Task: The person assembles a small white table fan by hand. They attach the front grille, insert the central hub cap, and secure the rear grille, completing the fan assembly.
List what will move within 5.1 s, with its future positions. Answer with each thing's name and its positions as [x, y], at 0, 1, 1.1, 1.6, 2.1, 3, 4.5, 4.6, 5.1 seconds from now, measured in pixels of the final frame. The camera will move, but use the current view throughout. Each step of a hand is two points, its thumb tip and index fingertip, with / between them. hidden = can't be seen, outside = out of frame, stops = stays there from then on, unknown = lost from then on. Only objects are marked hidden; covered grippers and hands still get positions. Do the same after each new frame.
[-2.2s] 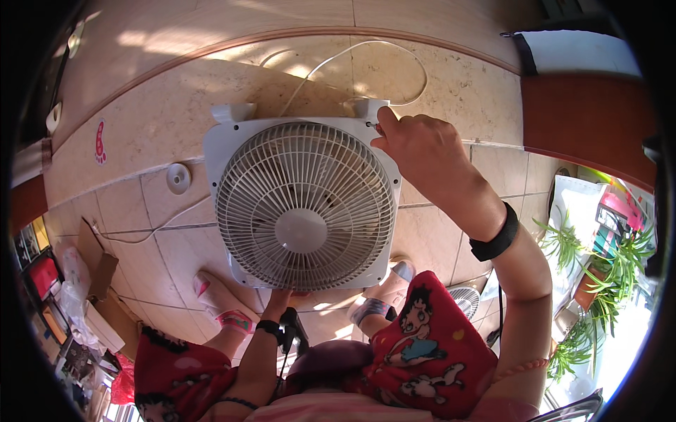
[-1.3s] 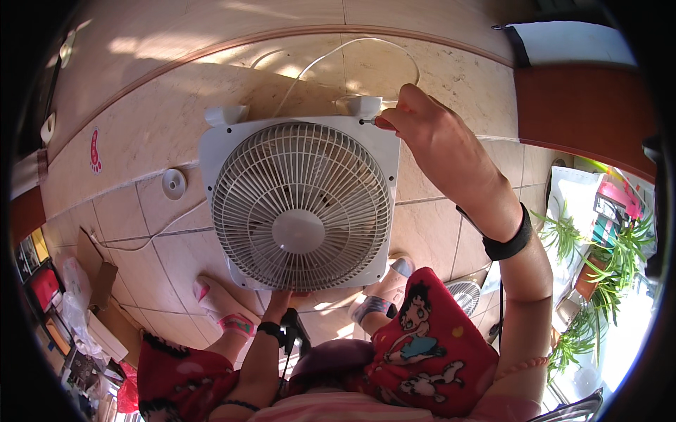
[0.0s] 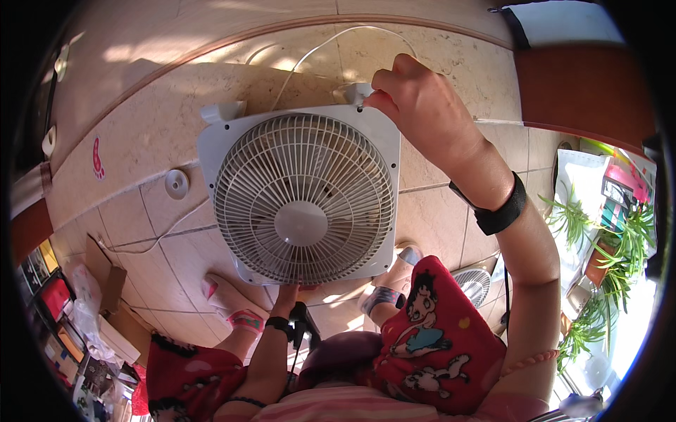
red-handled screwdriver: [371, 101] [377, 115] [378, 115] [369, 119] [366, 111] [373, 110] [410, 177] [408, 174] [405, 172]
left hand: [301, 278]/[298, 268] [300, 273]/[301, 267] [299, 272]/[303, 266] [300, 271]/[304, 268] [300, 272]/[305, 270] [304, 270]/[314, 268] [294, 261]/[311, 262] stops
right hand: [377, 105]/[379, 92] [379, 126]/[387, 114] [385, 128]/[388, 115] [373, 134]/[381, 126] [375, 127]/[377, 115] [374, 108]/[390, 129] [417, 184]/[420, 180] [412, 184]/[417, 180] [413, 172]/[427, 162]

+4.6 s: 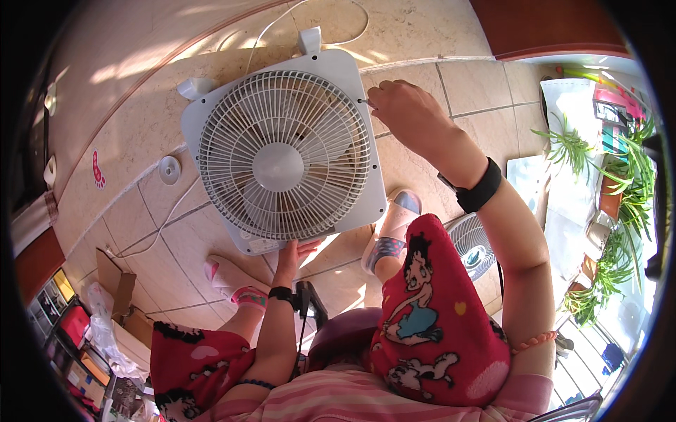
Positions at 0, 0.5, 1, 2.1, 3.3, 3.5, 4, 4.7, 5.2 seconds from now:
red-handled screwdriver: [370, 101] [367, 101] [368, 98] [370, 102] [367, 103] [365, 101] [400, 151] [403, 226] [398, 224]
left hand: [292, 232]/[311, 233] [293, 231]/[311, 232] [292, 230]/[310, 231] [293, 231]/[311, 233] [293, 231]/[312, 232] [293, 231]/[311, 233] [292, 228]/[309, 230] [286, 224]/[299, 222] [284, 222]/[304, 225]
right hand: [376, 109]/[382, 106] [374, 98]/[386, 87] [378, 104]/[384, 95] [376, 103]/[392, 106] [382, 115]/[379, 105] [380, 108]/[377, 100] [411, 169]/[419, 158] [409, 236]/[416, 230] [399, 233]/[406, 228]

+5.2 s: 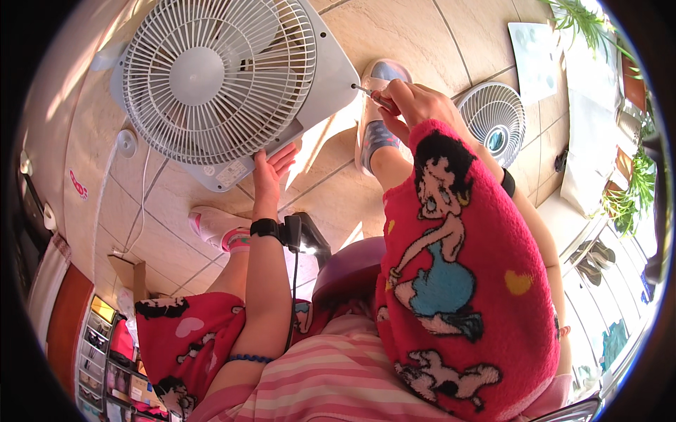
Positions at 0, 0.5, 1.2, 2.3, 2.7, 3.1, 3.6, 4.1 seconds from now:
red-handled screwdriver: [379, 98] [369, 97] [370, 76] [353, 67] [347, 63] [346, 65] [316, 89] [223, 186]
left hand: [258, 146]/[285, 143] [262, 143]/[288, 141] [275, 129]/[294, 133] [177, 134]/[180, 135] [111, 308]/[105, 279] [115, 252]/[108, 237] [103, 272]/[95, 253] [82, 282]/[77, 269]
right hand: [385, 111]/[392, 100] [380, 115]/[389, 120] [375, 80]/[381, 82] [355, 61]/[355, 55] [353, 60]/[357, 58] [352, 65]/[359, 63] [312, 97]/[329, 84] [230, 186]/[228, 179]

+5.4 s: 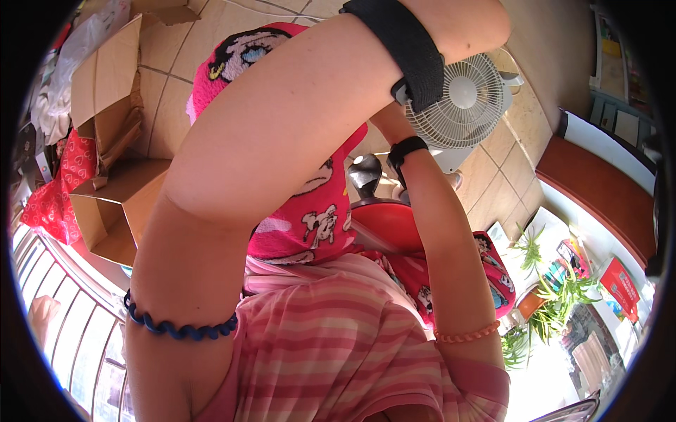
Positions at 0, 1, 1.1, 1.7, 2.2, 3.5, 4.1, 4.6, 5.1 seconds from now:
left hand: [462, 29]/[457, 26] [457, 34]/[454, 32] [457, 35]/[454, 32] [456, 38]/[457, 35] [453, 39]/[452, 33] [443, 48]/[454, 39] [446, 44]/[453, 37] [448, 19]/[446, 12] [432, 8]/[429, 1]
right hand: [372, 102]/[373, 102] [372, 97]/[372, 98] [372, 96]/[372, 97] [365, 95]/[366, 96] [371, 94]/[373, 95] [364, 95]/[367, 94] [367, 94]/[371, 92] [409, 71]/[410, 70] [404, 75]/[408, 76]

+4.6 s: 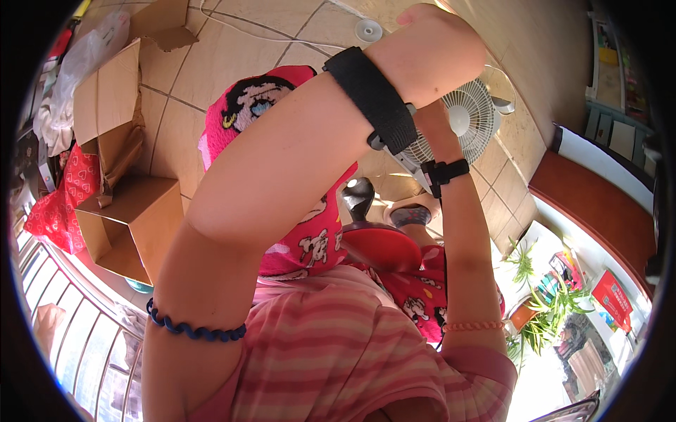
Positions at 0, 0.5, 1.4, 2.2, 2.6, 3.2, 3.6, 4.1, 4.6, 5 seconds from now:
red-handled screwdriver: hidden [400, 104] hidden hidden hidden hidden hidden hidden hidden [428, 66]
left hand: [442, 55]/[441, 47] [427, 43]/[425, 35] [428, 46]/[427, 37] [426, 40]/[425, 29] [423, 38]/[420, 35] [409, 38]/[415, 29] [419, 39]/[417, 33] [412, 43]/[417, 32] [425, 47]/[406, 31] [426, 47]/[408, 31]
right hand: [404, 97]/[406, 96] [400, 101]/[403, 102] [384, 101]/[388, 98] [382, 89]/[386, 77] [371, 94]/[374, 84] [372, 91]/[374, 83] [375, 89]/[376, 87] [381, 89]/[382, 91] [426, 56]/[436, 62] [434, 63]/[433, 66]

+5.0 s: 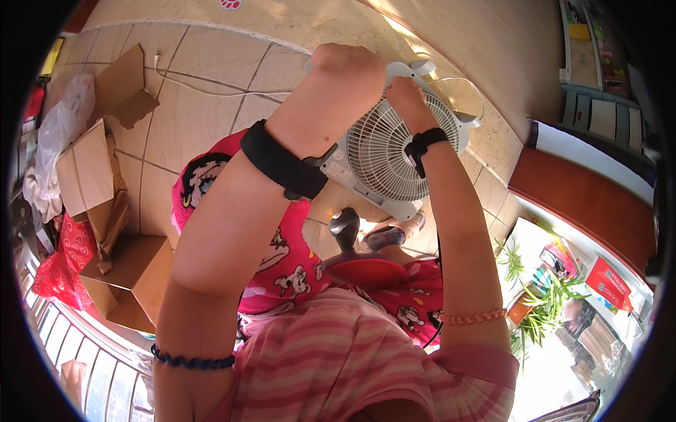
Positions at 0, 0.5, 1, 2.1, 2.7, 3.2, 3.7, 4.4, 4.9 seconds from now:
left hand: [371, 91]/[352, 76] [373, 92]/[352, 77] [374, 91]/[352, 75] [367, 91]/[349, 77] [366, 88]/[351, 76] [372, 87]/[356, 73] [365, 94]/[352, 89] [368, 99]/[363, 103] [369, 98]/[365, 102]
right hand: [392, 89]/[393, 91] [388, 89]/[390, 91] [383, 90]/[389, 93] [382, 74]/[382, 76] [384, 83]/[385, 84] [386, 91]/[389, 92] [390, 90]/[391, 90] [392, 97]/[392, 99] [392, 94]/[395, 91]

